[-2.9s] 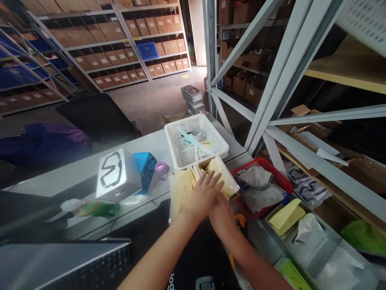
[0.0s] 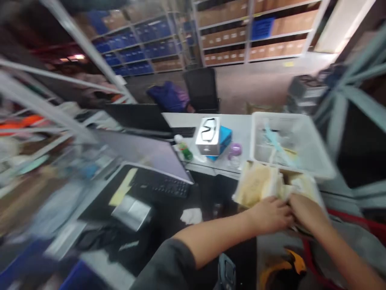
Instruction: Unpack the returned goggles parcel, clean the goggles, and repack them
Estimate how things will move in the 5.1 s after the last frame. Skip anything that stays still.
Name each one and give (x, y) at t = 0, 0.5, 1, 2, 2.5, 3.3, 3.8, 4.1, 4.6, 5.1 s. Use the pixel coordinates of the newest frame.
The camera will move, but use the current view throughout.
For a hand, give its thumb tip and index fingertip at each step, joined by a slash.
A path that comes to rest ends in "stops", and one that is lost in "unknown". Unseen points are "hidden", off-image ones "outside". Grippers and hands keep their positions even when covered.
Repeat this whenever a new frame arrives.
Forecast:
label sheet with yellow backing: hidden hidden (313, 214) (326, 214) (323, 212) (313, 203) (315, 205) (316, 204) (322, 209) (316, 214)
left hand: (289, 224)/(285, 222) (287, 223)/(288, 225) (294, 234)/(295, 227) (299, 208)/(296, 199) (298, 209)/(299, 202) (296, 205)/(295, 209) (295, 208)/(299, 212) (299, 196)/(299, 211) (309, 203)/(300, 207) (303, 202)/(296, 208)

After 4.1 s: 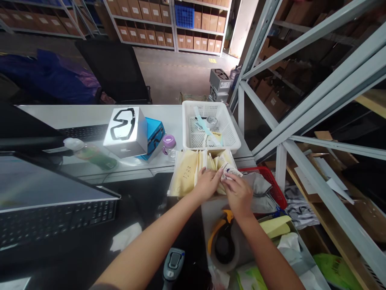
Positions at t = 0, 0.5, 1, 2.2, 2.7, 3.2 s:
label sheet with yellow backing: (230, 173) (233, 175) (231, 180) (220, 171) hidden hidden
white product sticker: hidden hidden (266, 153) (249, 161) hidden hidden
left hand: (220, 171)/(223, 183) (228, 174)/(224, 179) (225, 175)/(221, 181) (222, 193)/(219, 190) (217, 233)/(220, 211) outside
right hand: (226, 180)/(221, 181) (233, 194)/(230, 197) (238, 174)/(261, 152) (220, 175)/(243, 151) unknown

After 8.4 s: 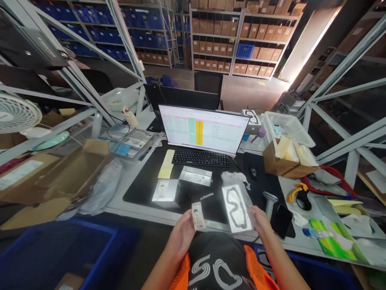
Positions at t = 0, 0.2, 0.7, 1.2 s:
white product sticker: (198, 216) (197, 212) (212, 199) (204, 210)
clear plastic bag: hidden (235, 185) (241, 190) (240, 193)
left hand: (192, 211)/(196, 210) (192, 210)/(194, 207) (206, 197)/(208, 195) (197, 209)/(199, 205)

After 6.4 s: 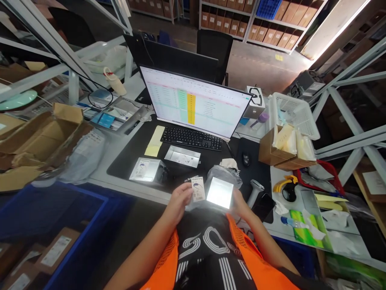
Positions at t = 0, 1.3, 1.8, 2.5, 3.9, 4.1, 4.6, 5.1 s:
white product sticker: (198, 188) (233, 199) (224, 192) (225, 191) (225, 193) (224, 194) hidden hidden
silver goggles box: (220, 194) (221, 194) (220, 192) (221, 193) (221, 194) (220, 194) (215, 193) (199, 187)
left hand: (193, 189)/(194, 189) (218, 207)/(220, 178) (216, 204)/(219, 176) (215, 203)/(221, 177) (216, 206)/(224, 191) (214, 206)/(224, 186) (218, 208)/(226, 180) unknown
right hand: (228, 207)/(229, 185) (236, 196)/(236, 205) (227, 188)/(230, 197) (227, 188)/(230, 197) (228, 202)/(233, 205) (227, 211)/(231, 211) (238, 212)/(238, 208) (233, 202)/(229, 175)

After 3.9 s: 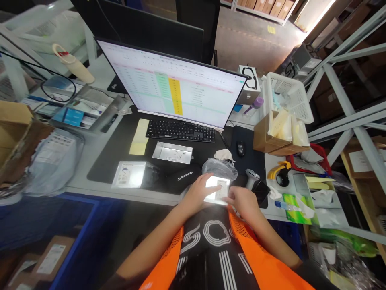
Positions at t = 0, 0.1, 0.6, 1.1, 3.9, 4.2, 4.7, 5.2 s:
silver goggles box: (217, 191) (215, 191) (211, 192) (191, 192) (195, 197) (194, 195) (196, 194) (196, 193)
white printed label: hidden hidden hidden hidden (180, 157) (174, 154) stops
left hand: (212, 204)/(220, 188) (210, 204)/(219, 184) (215, 207)/(222, 177) unknown
right hand: (224, 199)/(230, 201) (224, 207)/(229, 207) (235, 206)/(235, 202) (231, 206)/(224, 175) (221, 167)/(223, 169) (169, 160)/(170, 156) (164, 161)/(162, 157) (165, 153)/(166, 151)

